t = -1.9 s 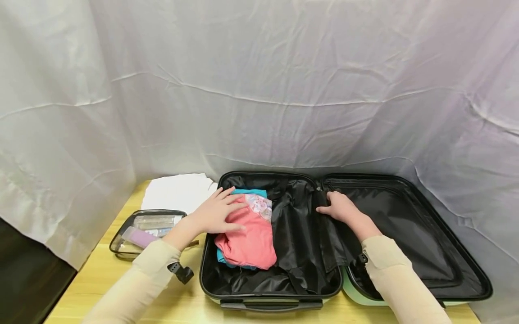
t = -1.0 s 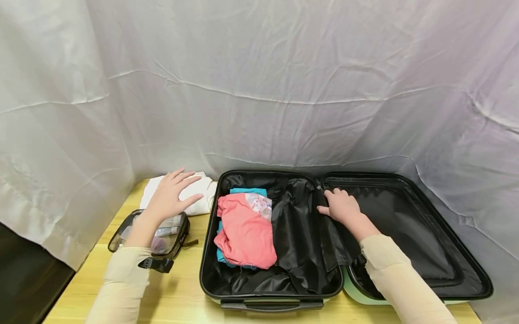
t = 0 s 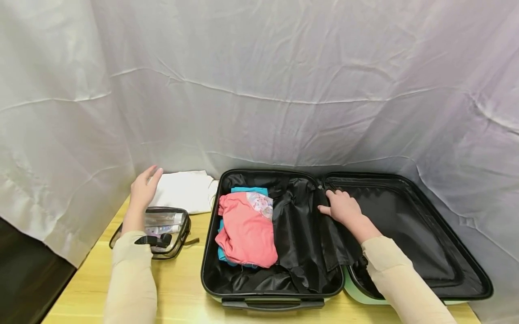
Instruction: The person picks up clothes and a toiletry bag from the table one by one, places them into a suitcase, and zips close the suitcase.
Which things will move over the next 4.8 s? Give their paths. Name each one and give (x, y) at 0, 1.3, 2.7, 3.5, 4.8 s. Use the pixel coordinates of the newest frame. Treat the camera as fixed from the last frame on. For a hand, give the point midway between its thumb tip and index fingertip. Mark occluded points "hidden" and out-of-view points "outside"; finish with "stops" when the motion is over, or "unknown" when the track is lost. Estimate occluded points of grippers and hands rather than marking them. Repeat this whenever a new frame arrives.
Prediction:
folded white garment: (180, 192) (181, 192) (182, 191) (182, 181) (178, 169)
left hand: (159, 166) (164, 188) (167, 185) (170, 170) (168, 156)

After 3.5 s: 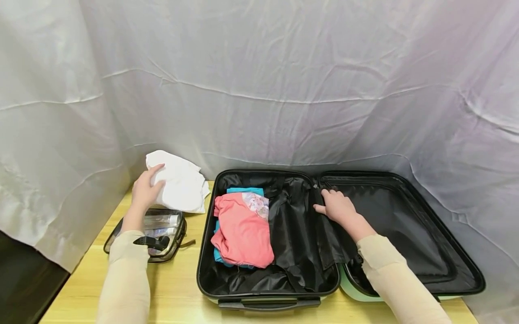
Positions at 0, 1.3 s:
folded white garment: (176, 183) (172, 171)
left hand: (164, 172) (162, 158)

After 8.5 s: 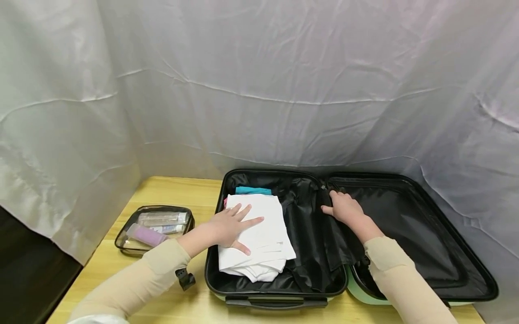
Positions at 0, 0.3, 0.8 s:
left hand: (259, 235) (256, 231) (234, 207)

